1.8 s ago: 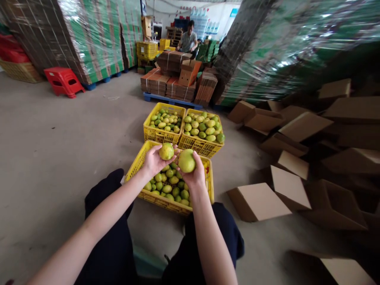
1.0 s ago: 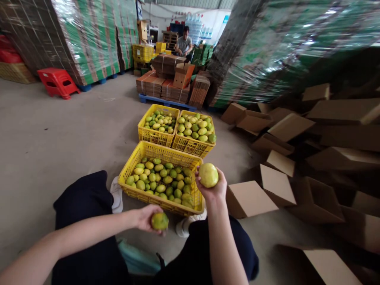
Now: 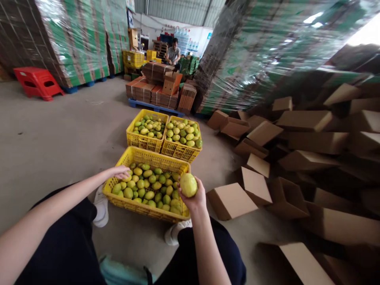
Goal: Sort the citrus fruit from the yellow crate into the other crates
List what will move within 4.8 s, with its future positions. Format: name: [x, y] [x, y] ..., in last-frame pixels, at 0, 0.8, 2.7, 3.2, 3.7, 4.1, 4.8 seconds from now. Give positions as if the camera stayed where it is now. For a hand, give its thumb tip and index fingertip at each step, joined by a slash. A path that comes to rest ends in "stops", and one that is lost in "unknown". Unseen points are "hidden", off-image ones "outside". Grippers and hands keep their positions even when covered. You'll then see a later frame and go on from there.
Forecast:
large pale yellow-green lemon: [188, 185] [193, 153] hidden hidden hidden hidden hidden
large oval green-yellow lemon: hidden hidden hidden [158, 169] [181, 166] [192, 169] [192, 170]
left hand: [134, 168]/[131, 168] [128, 161]/[125, 160] unknown
right hand: [192, 176]/[187, 175] [194, 149]/[193, 149] [179, 172]/[178, 165] [169, 159]/[175, 152] [184, 154]/[180, 159] [197, 158]/[191, 161] [197, 159]/[192, 162]

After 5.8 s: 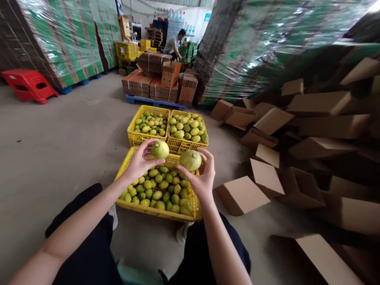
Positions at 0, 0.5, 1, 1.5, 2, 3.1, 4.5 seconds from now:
large oval green-yellow lemon: [191, 160] [187, 160] [183, 154] [174, 163] [174, 163] [174, 161] [181, 163]
medium glossy yellow-green lemon: [160, 150] [169, 155] [167, 144] [160, 156] [160, 158] [158, 154] [150, 154]
left hand: [165, 162]/[158, 143] [172, 165]/[169, 144] [160, 145]/[164, 137] [168, 150]/[165, 153] [157, 148]/[166, 150] [159, 146]/[165, 154] [148, 142]/[147, 144]
right hand: [177, 166]/[195, 150] [178, 163]/[189, 149] [189, 154]/[185, 153] [171, 157]/[171, 157] [179, 151]/[172, 155] [173, 152]/[166, 157] [184, 154]/[183, 155]

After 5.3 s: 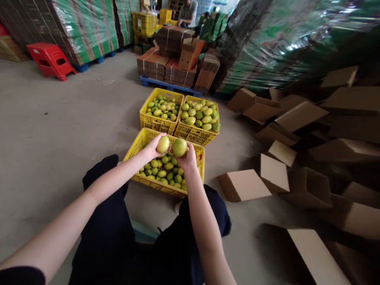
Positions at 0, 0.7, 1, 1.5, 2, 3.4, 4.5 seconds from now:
large oval green-yellow lemon: [179, 147] [175, 157] [172, 152] [178, 155] [181, 153] [188, 144] [184, 139]
medium glossy yellow-green lemon: [163, 144] [157, 151] [156, 147] [162, 147] [166, 145] [174, 141] [169, 134]
left hand: [166, 134]/[167, 137] [156, 141]/[162, 145] [155, 139]/[163, 141] [161, 138]/[169, 142] [161, 139]/[172, 145] [177, 149]/[175, 134] [172, 138]/[168, 131]
right hand: [185, 142]/[181, 142] [178, 147]/[175, 150] [180, 144]/[174, 146] [184, 145]/[177, 145] [187, 149]/[174, 148] [182, 150]/[191, 138] [181, 143]/[184, 138]

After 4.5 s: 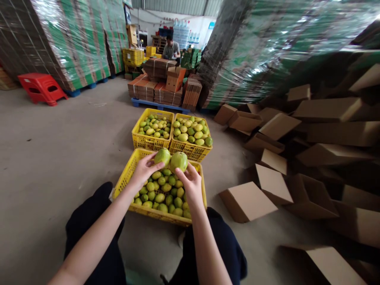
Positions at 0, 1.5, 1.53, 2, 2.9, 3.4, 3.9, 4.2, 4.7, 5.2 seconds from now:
large oval green-yellow lemon: [179, 162] [176, 164] [176, 164] [173, 169] [179, 169] [177, 176] [175, 175] [184, 165] [181, 164] [176, 177]
medium glossy yellow-green lemon: [163, 158] [161, 157] [161, 157] [159, 161] [163, 163] [160, 170] [159, 169] [165, 162] [162, 159] [156, 169]
left hand: [166, 162]/[161, 154] [159, 155]/[157, 154] [158, 155]/[156, 154] [165, 160]/[161, 158] [168, 172]/[164, 155] [163, 157]/[167, 168] [159, 155]/[166, 165] [168, 170]/[165, 153] [157, 158]/[158, 150] [158, 158]/[159, 164]
right hand: [177, 167]/[179, 161] [179, 166]/[181, 163] [178, 166]/[181, 163] [173, 166]/[170, 166] [174, 172]/[182, 159] [183, 163]/[174, 170] [185, 162]/[169, 183] [180, 165]/[191, 158] [182, 167]/[187, 157] [182, 162]/[178, 167]

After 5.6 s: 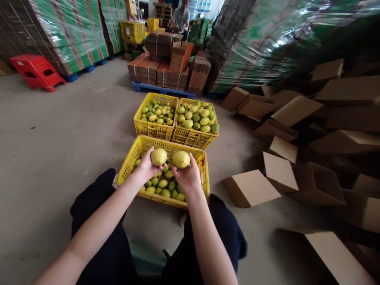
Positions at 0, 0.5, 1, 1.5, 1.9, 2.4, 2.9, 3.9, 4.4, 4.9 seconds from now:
large oval green-yellow lemon: [180, 159] [184, 161] [186, 164] [184, 164] [178, 159] [184, 164] [186, 163] [182, 165] [176, 170] [178, 159]
medium glossy yellow-green lemon: [159, 157] [160, 152] [152, 151] [156, 152] [155, 155] [150, 153] [155, 152] [159, 157] [155, 157] [161, 150]
left hand: [154, 147]/[166, 150] [156, 146]/[160, 140] [147, 140]/[153, 142] [152, 142]/[159, 143] [155, 151]/[160, 145] [150, 146]/[157, 145] [153, 142]/[160, 143] [155, 143]/[163, 147] [155, 142]/[159, 148] [156, 144]/[165, 142]
right hand: [186, 152]/[179, 154] [187, 155]/[189, 154] [192, 152]/[187, 156] [187, 152]/[185, 154] [185, 150]/[182, 151] [189, 151]/[181, 155] [190, 152]/[187, 154] [189, 149]/[180, 152] [179, 159]/[172, 159] [185, 152]/[181, 150]

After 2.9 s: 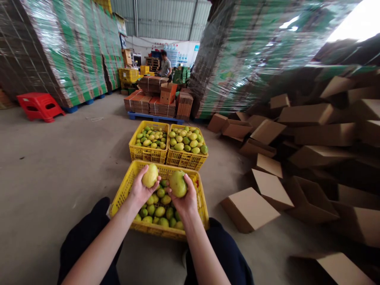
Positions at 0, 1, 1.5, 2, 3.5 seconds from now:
large oval green-yellow lemon: [178, 184] [175, 186] [170, 191] [171, 180] [178, 171]
medium glossy yellow-green lemon: [150, 175] [153, 180] [150, 180] [155, 172] [159, 167]
right hand: [181, 173]/[179, 175] [180, 171]/[172, 173] [172, 180]/[166, 181] [177, 173]/[174, 172] [174, 177]/[182, 168]

